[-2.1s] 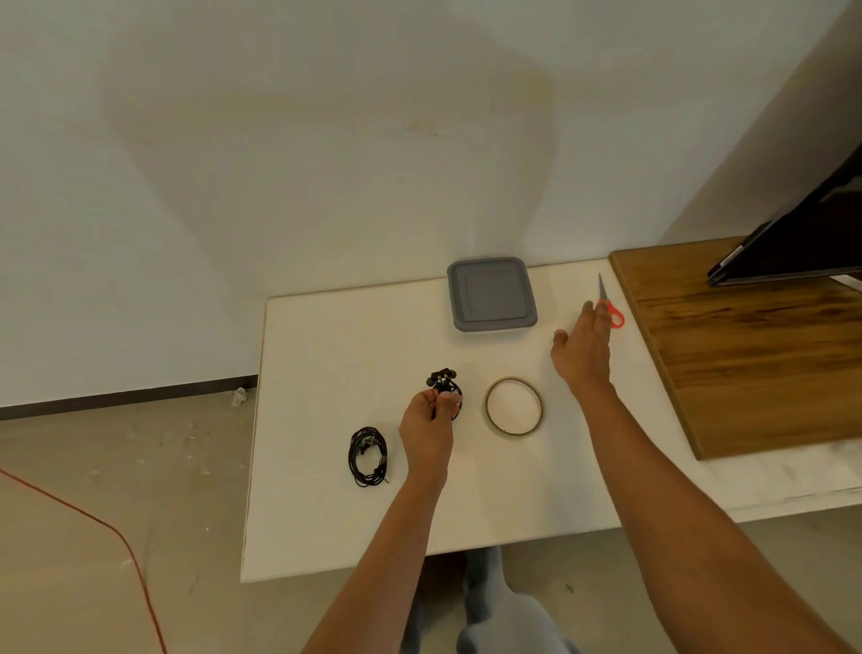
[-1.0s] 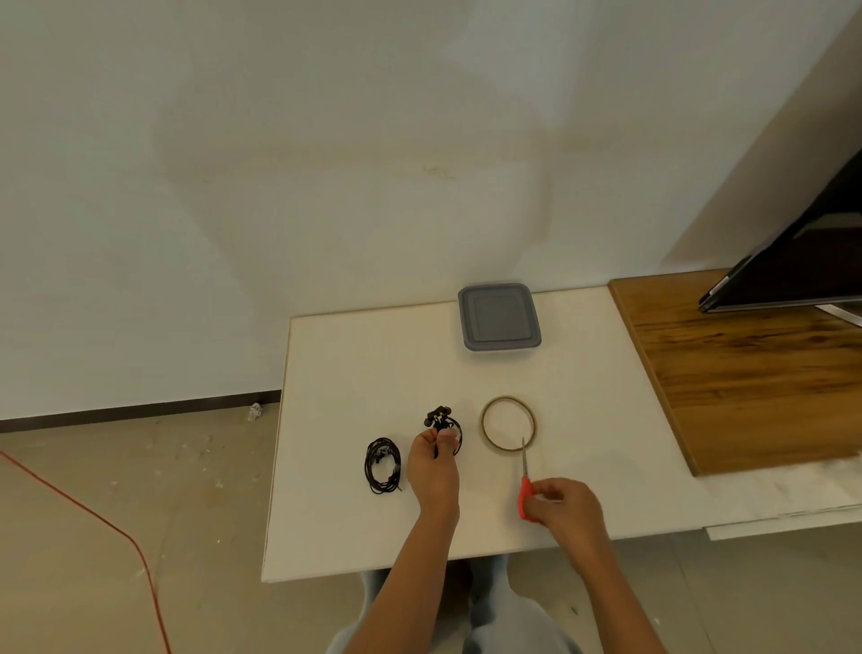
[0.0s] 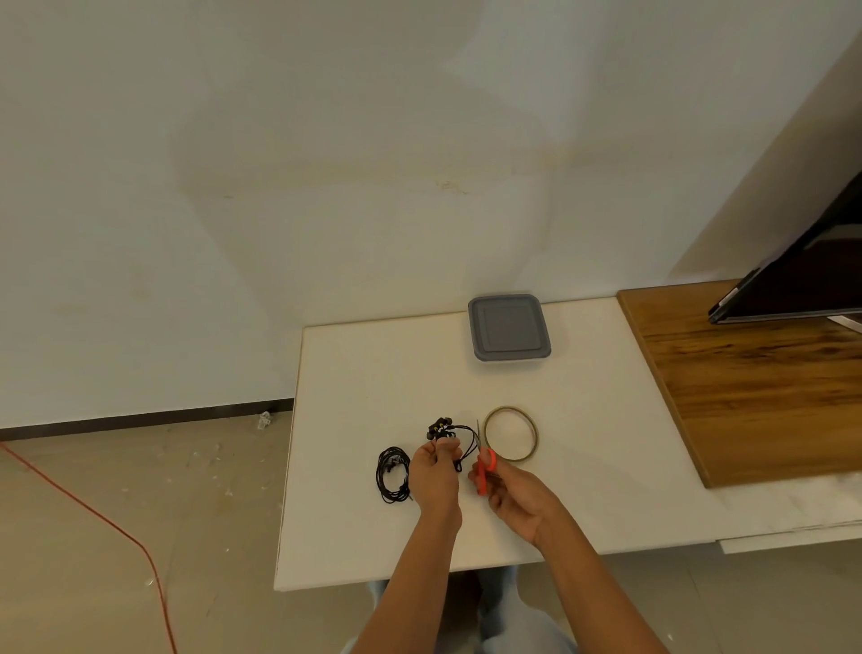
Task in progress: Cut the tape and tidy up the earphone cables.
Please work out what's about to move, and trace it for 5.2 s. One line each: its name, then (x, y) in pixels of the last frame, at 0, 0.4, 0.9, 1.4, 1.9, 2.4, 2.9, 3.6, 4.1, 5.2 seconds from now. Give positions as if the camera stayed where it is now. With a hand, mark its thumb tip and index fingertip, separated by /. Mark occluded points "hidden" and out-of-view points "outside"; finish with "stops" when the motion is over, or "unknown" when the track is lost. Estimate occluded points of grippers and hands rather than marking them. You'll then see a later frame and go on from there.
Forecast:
red-handled scissors: (483, 461) (488, 469) (478, 483) (484, 461) (482, 459) (486, 480) (490, 520) stops
coiled black earphones: (453, 441) (451, 439) (449, 444) (452, 445) (448, 444) (437, 438) (432, 452) (428, 496) (441, 551) (435, 535)
left hand: (444, 442)/(455, 443) (442, 438)/(448, 442) (441, 446)/(453, 448) (457, 446)/(461, 448) (445, 443)/(456, 445) (428, 440)/(442, 444) (424, 453)/(439, 451) (419, 493)/(429, 486) (425, 550)/(422, 535) (414, 601)/(425, 578)
right hand: (481, 449)/(475, 466) (484, 456)/(471, 476) (478, 472)/(463, 495) (484, 455)/(471, 463) (482, 458)/(473, 460) (492, 477)/(497, 482) (445, 447)/(433, 446) (431, 493)/(431, 514) (445, 523)/(427, 551) (451, 563)/(426, 546)

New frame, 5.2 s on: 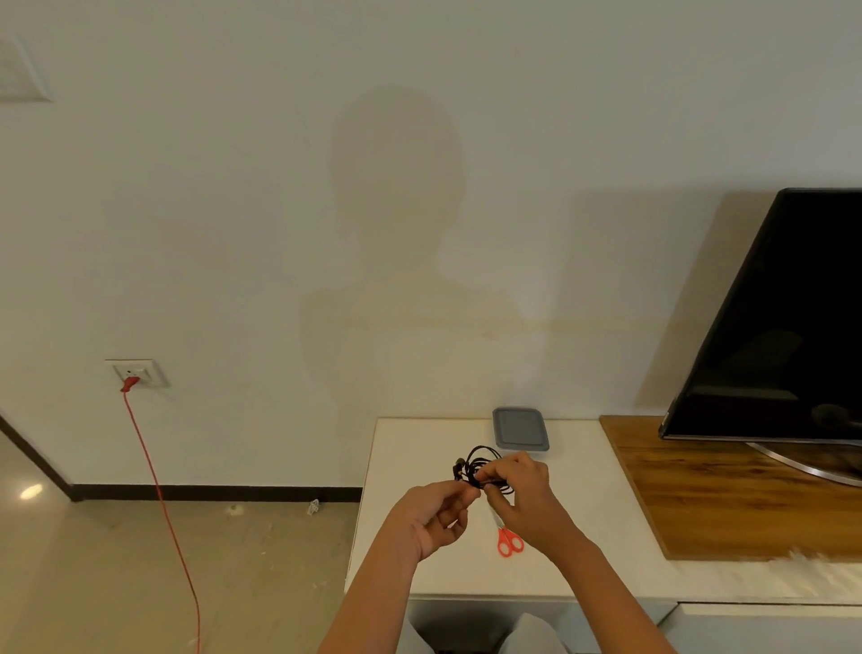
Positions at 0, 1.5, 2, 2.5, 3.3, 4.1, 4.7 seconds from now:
coiled black earphones: (480, 469) (473, 480) (475, 480) (480, 491) (476, 477) (470, 483) (455, 502)
left hand: (470, 494)/(473, 492) (474, 484)/(477, 487) (474, 487)/(475, 492) (475, 489)/(480, 498) (474, 483)/(475, 493) (465, 486)/(472, 490) (436, 485)/(453, 500)
right hand: (486, 485)/(474, 477) (483, 476)/(482, 493) (481, 481)/(476, 492) (484, 529)/(480, 514) (471, 485)/(473, 498) (466, 493)/(465, 491) (471, 487)/(461, 492)

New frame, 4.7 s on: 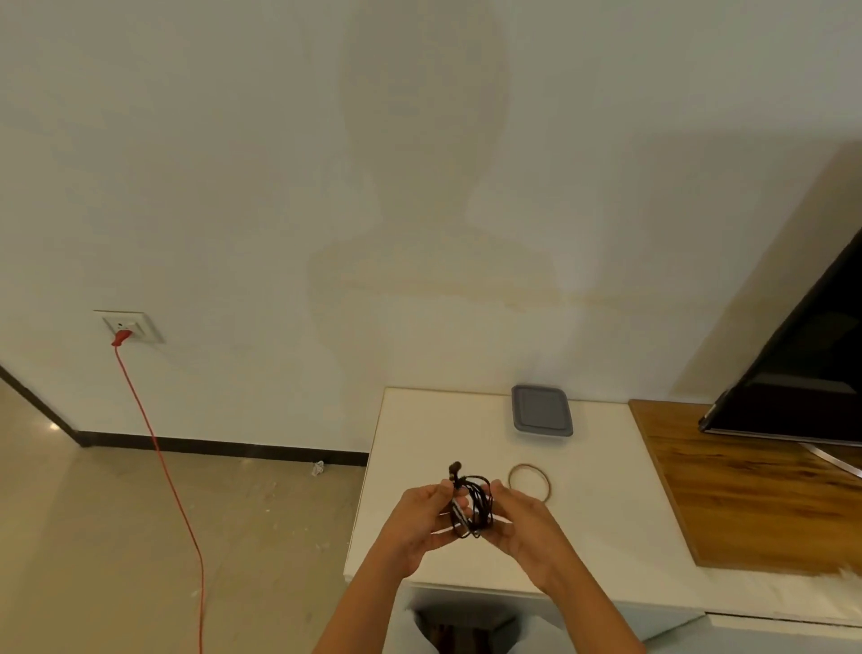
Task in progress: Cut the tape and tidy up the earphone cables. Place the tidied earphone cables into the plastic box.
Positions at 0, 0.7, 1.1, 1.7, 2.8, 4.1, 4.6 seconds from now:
coiled black earphones: (470, 503) (449, 451) (445, 457) (440, 449) (440, 449) (448, 440) (494, 454)
gray square lid: (541, 410) (541, 410) (541, 410) (502, 444) (561, 452) (552, 449) (552, 449)
clear plastic box: (541, 418) (541, 418) (541, 418) (502, 450) (494, 437) stops
left hand: (448, 481)/(467, 498) (437, 449)/(438, 444) (440, 436)/(433, 435) (469, 466)/(471, 457) (464, 474)/(460, 465) (443, 441)/(441, 436) (465, 446)/(472, 437)
right hand: (489, 487)/(477, 490) (456, 453)/(457, 448) (500, 433)/(514, 416) (485, 509)/(491, 478) (593, 469)/(593, 463) (465, 436)/(463, 444) (508, 447)/(511, 458)

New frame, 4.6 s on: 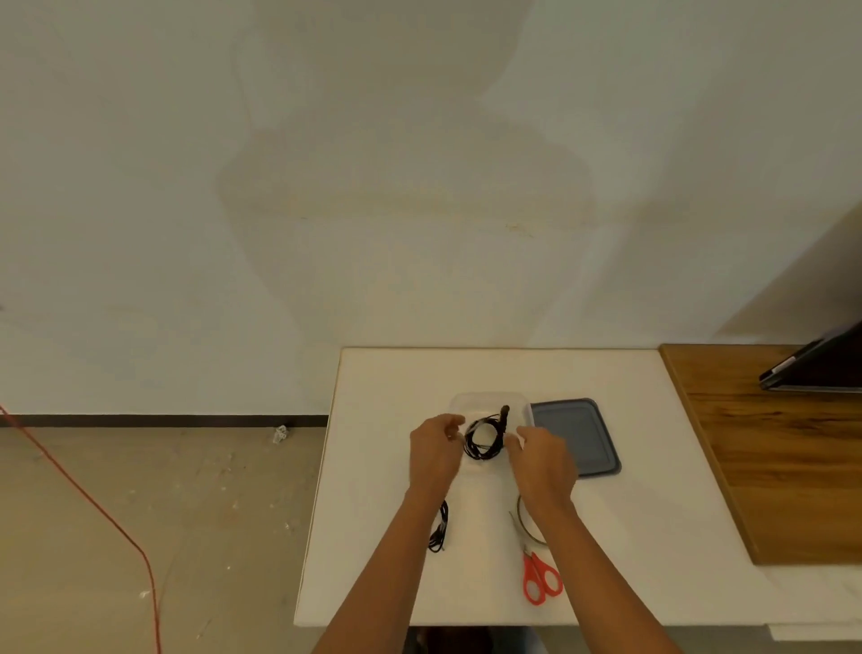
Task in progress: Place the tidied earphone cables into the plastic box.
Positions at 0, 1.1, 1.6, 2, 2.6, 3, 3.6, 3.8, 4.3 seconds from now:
coiled black cable: (439, 526) (492, 434) (487, 440) (487, 440) hidden hidden hidden hidden hidden
gray square lid: (576, 437) (576, 437) (576, 437) (576, 417) (504, 429) (496, 437) (494, 438) (499, 409) (509, 384)
clear plastic box: (490, 432) (490, 432) (490, 432) (490, 432) (504, 437) (497, 444) (494, 444) (500, 415) (510, 391)
left hand: (452, 437)/(461, 421) (481, 424)/(474, 438) (452, 417)/(445, 403) (457, 440)/(450, 427) (448, 430)/(454, 424) (449, 414)/(444, 425) (451, 393)/(462, 423) (454, 377)/(457, 398) (471, 392)/(458, 386)
right hand: (511, 433)/(515, 446) (503, 432)/(510, 431) (571, 432)/(618, 427) (582, 431)/(592, 423) (477, 457)/(479, 446) (531, 394)/(537, 401) (525, 395)/(524, 429) (539, 389)/(530, 400) (551, 400)/(554, 394)

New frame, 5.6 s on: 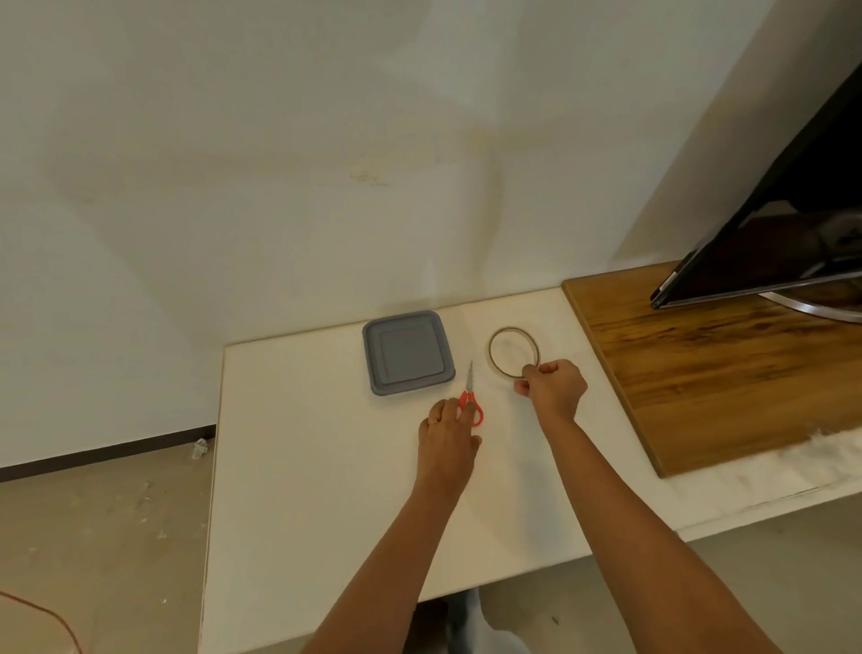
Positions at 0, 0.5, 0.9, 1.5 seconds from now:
red-handled scissors: (470, 396) (469, 413) (482, 417) (532, 350)
thin roll of tape: (513, 352) (484, 343) stops
left hand: (474, 434)/(469, 397) (461, 435)/(448, 406) (417, 411)/(398, 381) (417, 408)/(396, 376)
right hand: (532, 369)/(538, 370) (491, 379)/(504, 380) (475, 438)/(487, 415) (519, 370)/(533, 354)

